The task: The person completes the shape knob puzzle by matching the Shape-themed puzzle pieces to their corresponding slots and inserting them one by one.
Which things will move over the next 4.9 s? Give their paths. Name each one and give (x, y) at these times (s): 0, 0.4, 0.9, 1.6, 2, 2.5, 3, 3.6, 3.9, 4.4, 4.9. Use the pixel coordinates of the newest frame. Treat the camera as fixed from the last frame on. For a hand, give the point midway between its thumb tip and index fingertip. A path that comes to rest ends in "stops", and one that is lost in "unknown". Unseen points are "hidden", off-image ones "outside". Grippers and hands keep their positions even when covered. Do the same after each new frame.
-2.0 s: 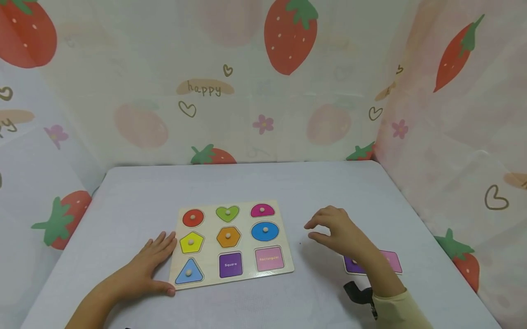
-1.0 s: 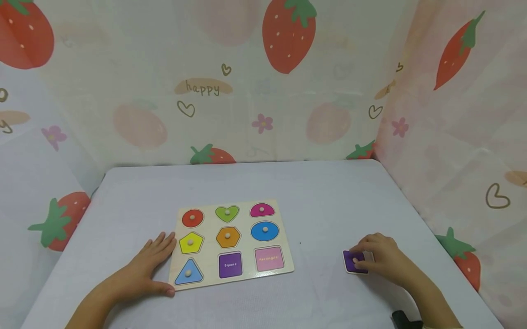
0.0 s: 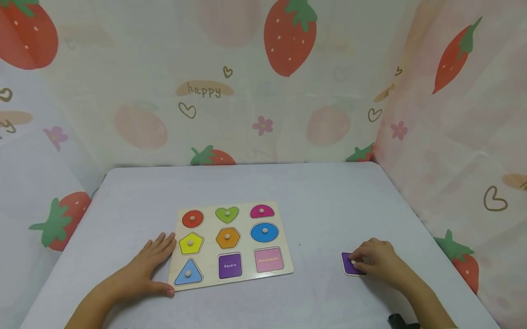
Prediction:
purple square puzzle piece: (354, 263) (353, 259) (340, 238) (297, 219) (267, 221) (253, 225) (245, 237) (234, 257) (232, 261) (230, 264) (229, 264)
right hand: (342, 256) (343, 251) (331, 234) (290, 218) (263, 218) (249, 223) (242, 233) (231, 250) (229, 255) (227, 257) (225, 259)

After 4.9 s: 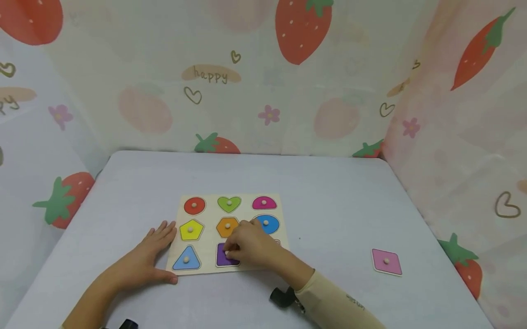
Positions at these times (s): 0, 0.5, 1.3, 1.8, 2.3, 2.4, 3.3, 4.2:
right hand: (224, 248) (228, 243) (292, 217) (334, 222) (359, 234) (360, 235) (369, 250) (371, 253)

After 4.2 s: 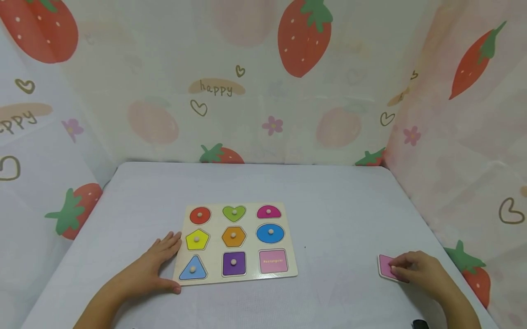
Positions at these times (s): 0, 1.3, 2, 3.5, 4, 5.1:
pink rectangle puzzle piece: (393, 268) (353, 228) (311, 221) (275, 249) (274, 258) (273, 260)
right hand: (377, 260) (341, 223) (303, 217) (269, 244) (267, 251) (266, 255)

